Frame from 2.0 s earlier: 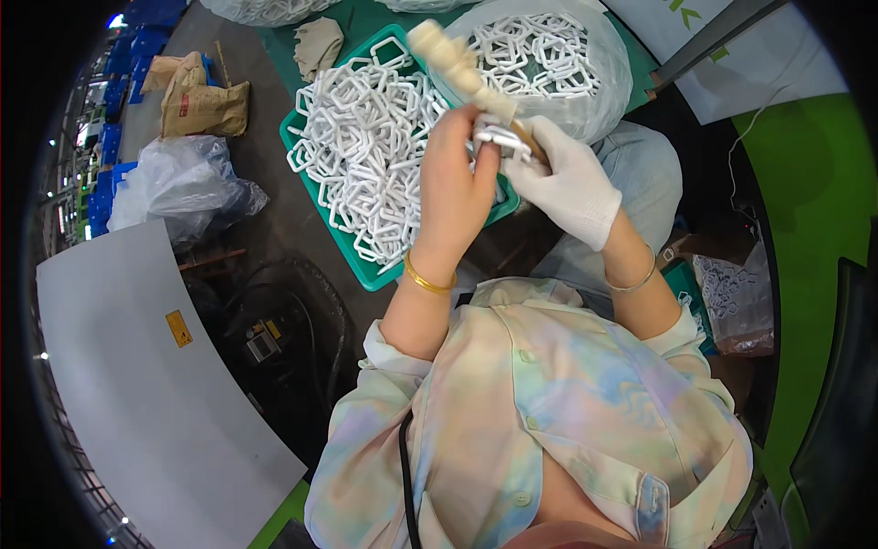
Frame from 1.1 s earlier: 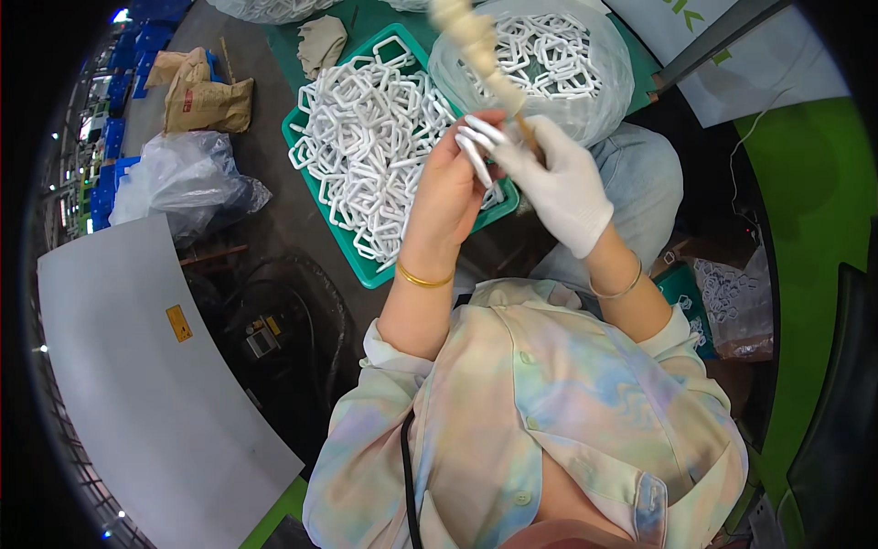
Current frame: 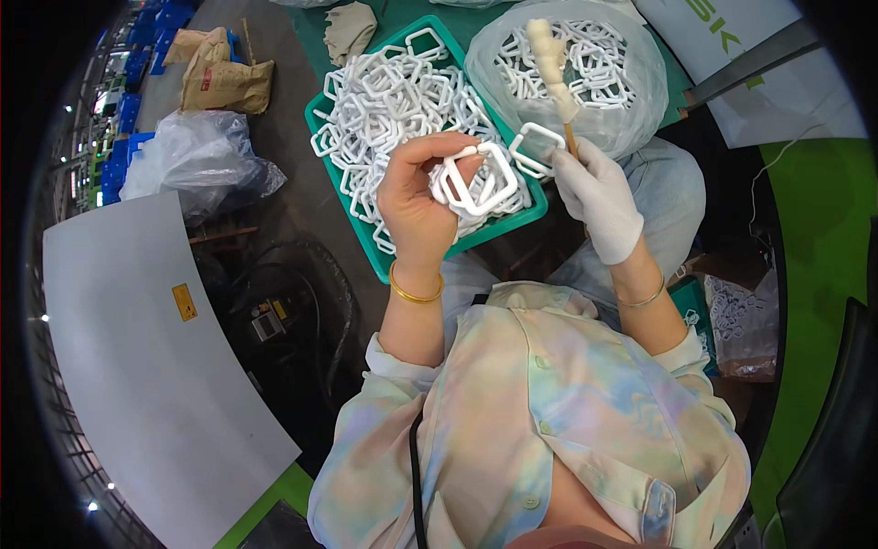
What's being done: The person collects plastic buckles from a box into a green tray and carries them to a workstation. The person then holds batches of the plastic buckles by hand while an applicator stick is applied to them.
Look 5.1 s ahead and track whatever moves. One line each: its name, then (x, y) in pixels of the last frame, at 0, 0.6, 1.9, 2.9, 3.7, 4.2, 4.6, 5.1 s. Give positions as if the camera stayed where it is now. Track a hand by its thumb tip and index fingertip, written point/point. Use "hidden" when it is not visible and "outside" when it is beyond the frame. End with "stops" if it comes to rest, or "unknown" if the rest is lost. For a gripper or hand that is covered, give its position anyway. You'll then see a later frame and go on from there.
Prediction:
cloth-wrapped applicator stick: (557, 88) (521, 113) (548, 150) (562, 93) (562, 86) (586, 64) (535, 73) (541, 109)
bunch of white plastic buckles: (473, 178) (460, 134) hidden hidden hidden hidden hidden hidden
single white plastic buckle: (536, 148) (553, 166) (574, 124) (544, 118) (521, 116) (537, 137) (563, 151) (506, 91)
left hand: (481, 163)/(462, 143) (469, 115)/(472, 115) (571, 152)/(572, 145) (530, 120)/(530, 118) (525, 122)/(553, 121) (533, 142)/(562, 137) (534, 138)/(550, 142) (478, 88)/(500, 89)
right hand: (558, 150)/(549, 158) (570, 165)/(579, 165) (603, 176)/(601, 151) (603, 152)/(596, 146) (611, 148)/(610, 148) (599, 141)/(590, 127) (583, 138)/(576, 126) (601, 162)/(598, 154)

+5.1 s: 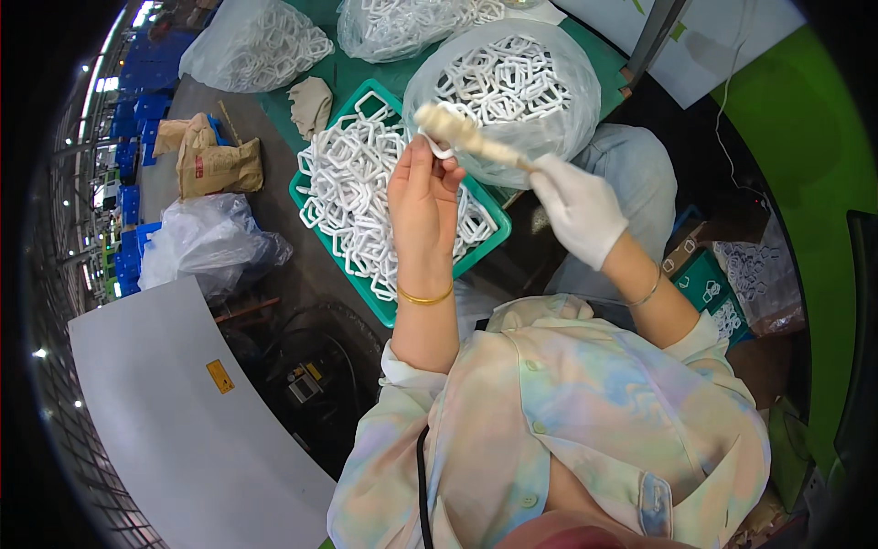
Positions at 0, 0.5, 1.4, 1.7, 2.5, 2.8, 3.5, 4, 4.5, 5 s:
cloth-wrapped applicator stick: (477, 141) (582, 85) (574, 103) (541, 105) (542, 109) (541, 110) (535, 111) (523, 119) (488, 150) (473, 123)
bunch of white plastic buckles: hidden hidden hidden hidden (425, 163) (410, 175) (430, 175) (425, 174) (428, 163) (464, 181)
left hand: (413, 142)/(434, 135) (525, 146)/(508, 118) (411, 192)/(408, 183) (431, 231)/(430, 209) (418, 170)/(418, 152) (406, 175)/(408, 161) (427, 180)/(424, 164) (436, 186)/(433, 158) (423, 174)/(423, 156) (455, 178)/(456, 159)
right hand: (544, 172)/(543, 165) (607, 141)/(595, 140) (599, 153)/(586, 150) (573, 155)/(562, 153) (575, 161)/(562, 158) (576, 162)/(563, 162) (570, 163)/(556, 161) (562, 167)/(547, 167) (535, 190)/(526, 187) (492, 205)/(494, 185)

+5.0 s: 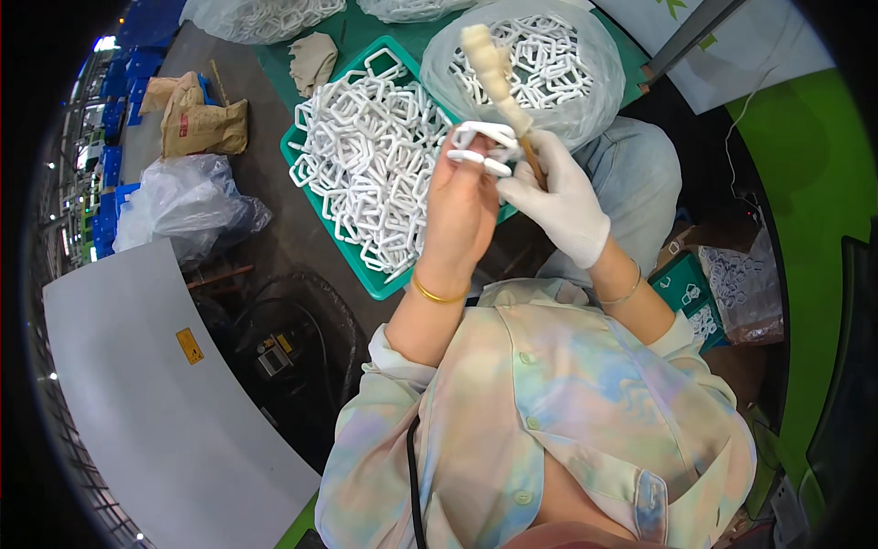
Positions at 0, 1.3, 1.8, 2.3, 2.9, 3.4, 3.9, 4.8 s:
cloth-wrapped applicator stick: (499, 89) (497, 98) (475, 115) (495, 118) (606, 59) (607, 80) (590, 81) (508, 127)
bunch of white plastic buckles: hidden hidden hidden hidden hidden hidden (428, 184) (456, 136)
left hand: (475, 142)/(479, 122) (487, 130)/(499, 129) (482, 126)/(496, 111) (480, 128)/(498, 103) (488, 70)/(475, 37) (474, 198)/(471, 177) (427, 191)/(435, 169) (460, 141)/(459, 128)
right hand: (510, 176)/(511, 156) (530, 158)/(534, 139) (508, 164)/(524, 143) (539, 171)/(536, 165) (630, 116)/(624, 120) (631, 130)/(623, 135) (616, 131)/(609, 141) (540, 174)/(537, 167)

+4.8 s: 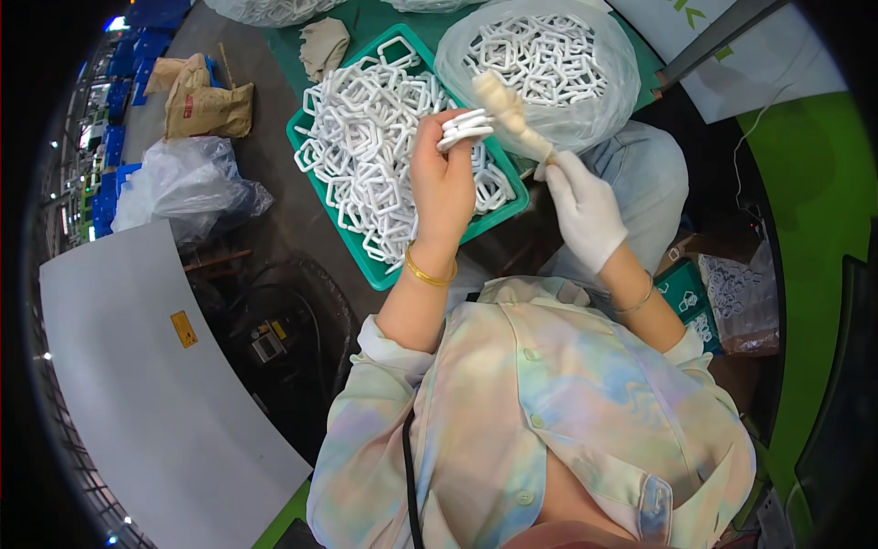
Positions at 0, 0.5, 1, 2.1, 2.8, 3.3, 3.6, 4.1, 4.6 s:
cloth-wrapped applicator stick: (517, 122) (519, 75) (495, 157) (540, 54) (619, 59) (635, 86) (615, 76) (609, 75) (610, 85)
bunch of white plastic buckles: (465, 129) (513, 143) (461, 125) (508, 132) (492, 62) hidden hidden hidden hidden
bunch of white plastic buckles: hidden hidden hidden hidden hidden hidden hidden (440, 175) (459, 147)
left hand: (469, 134)/(468, 121) (507, 148)/(510, 120) (468, 122)/(480, 113) (496, 128)/(508, 112) (488, 60)/(497, 46) (436, 212)/(451, 182) (432, 249)/(446, 213) (434, 181)/(436, 173) (453, 155)/(457, 138)
right hand: (548, 172)/(545, 164) (524, 159)/(530, 146) (554, 183)/(549, 175) (553, 115)/(541, 120) (630, 116)/(625, 115) (649, 135)/(640, 136) (635, 128)/(625, 132) (630, 131)/(623, 136) (629, 139)/(620, 140)

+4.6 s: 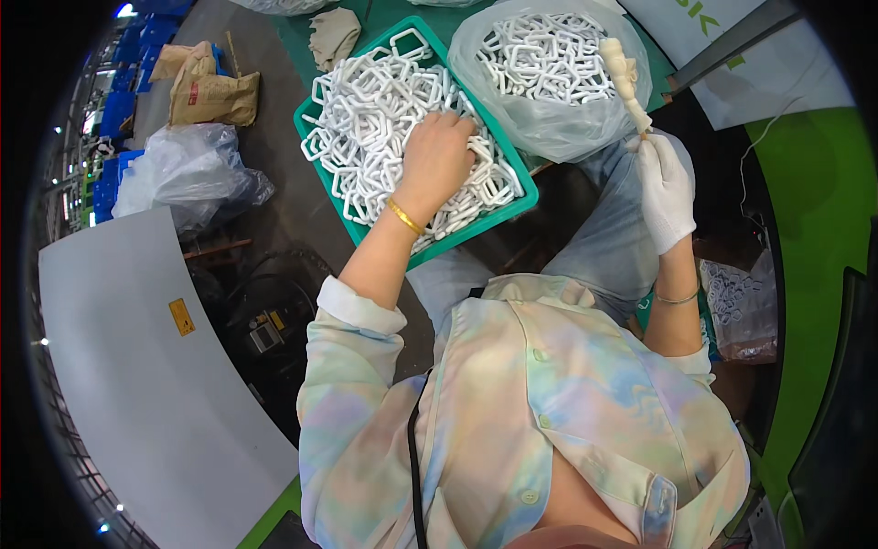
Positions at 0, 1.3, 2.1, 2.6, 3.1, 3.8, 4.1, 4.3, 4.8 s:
cloth-wrapped applicator stick: (626, 88) (480, 135) (481, 93) (517, 94) (518, 61) (531, 75) (453, 161) (526, 96) (660, 79)
bunch of white plastic buckles: (471, 141) (444, 139) (498, 152) (463, 139) (475, 145) (478, 133) (486, 127) (464, 138) (528, 60)
left hand: (464, 150)/(469, 133) (436, 142)/(443, 119) (476, 146)/(478, 112) (481, 120)/(501, 121) (482, 127)/(503, 110) (477, 121)/(497, 89) (483, 126)/(496, 87) (469, 115)/(486, 81) (518, 66)/(525, 24)
right hand: (642, 143)/(633, 144) (529, 181)/(524, 173) (509, 169)/(519, 142) (548, 153)/(551, 139) (516, 136)/(517, 121) (534, 145)/(544, 121) (510, 186)/(499, 161) (569, 148)/(564, 140) (665, 131)/(652, 125)

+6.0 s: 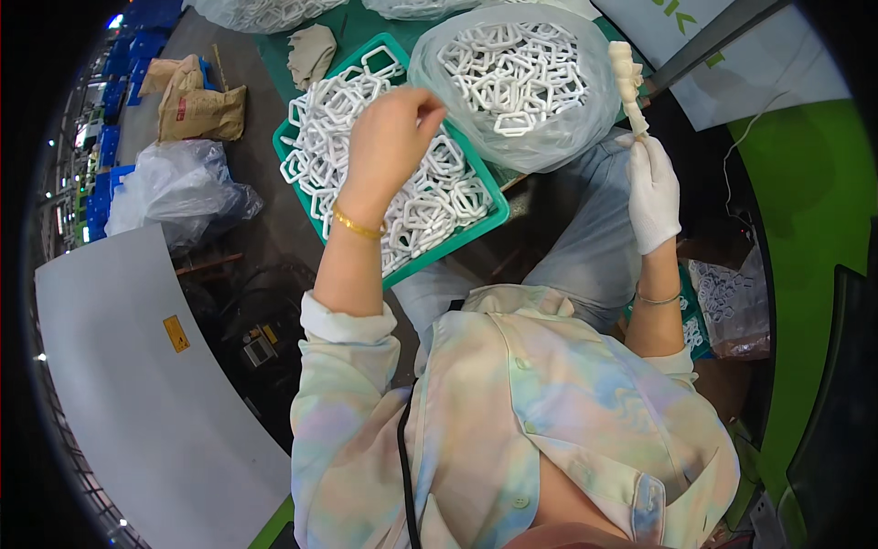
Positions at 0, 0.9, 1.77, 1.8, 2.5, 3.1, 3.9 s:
cloth-wrapped applicator stick: (630, 93) (588, 87) (540, 103) (537, 104) (445, 115) (452, 112) (464, 107)
bunch of white plastic buckles: hidden hidden (400, 154) (398, 156) (443, 170) (450, 165) (467, 161)
left hand: (446, 121)/(444, 106) (426, 125)/(414, 109) (405, 163)/(396, 137) (402, 162)/(394, 138) (443, 178)/(441, 156) (435, 175)/(431, 155) (468, 168)/(463, 137)
right hand: (636, 144)/(621, 141) (602, 144)/(593, 137) (565, 153)/(556, 152) (562, 155)/(554, 154) (459, 184)/(475, 154) (463, 186)/(473, 161) (475, 184)/(485, 150)

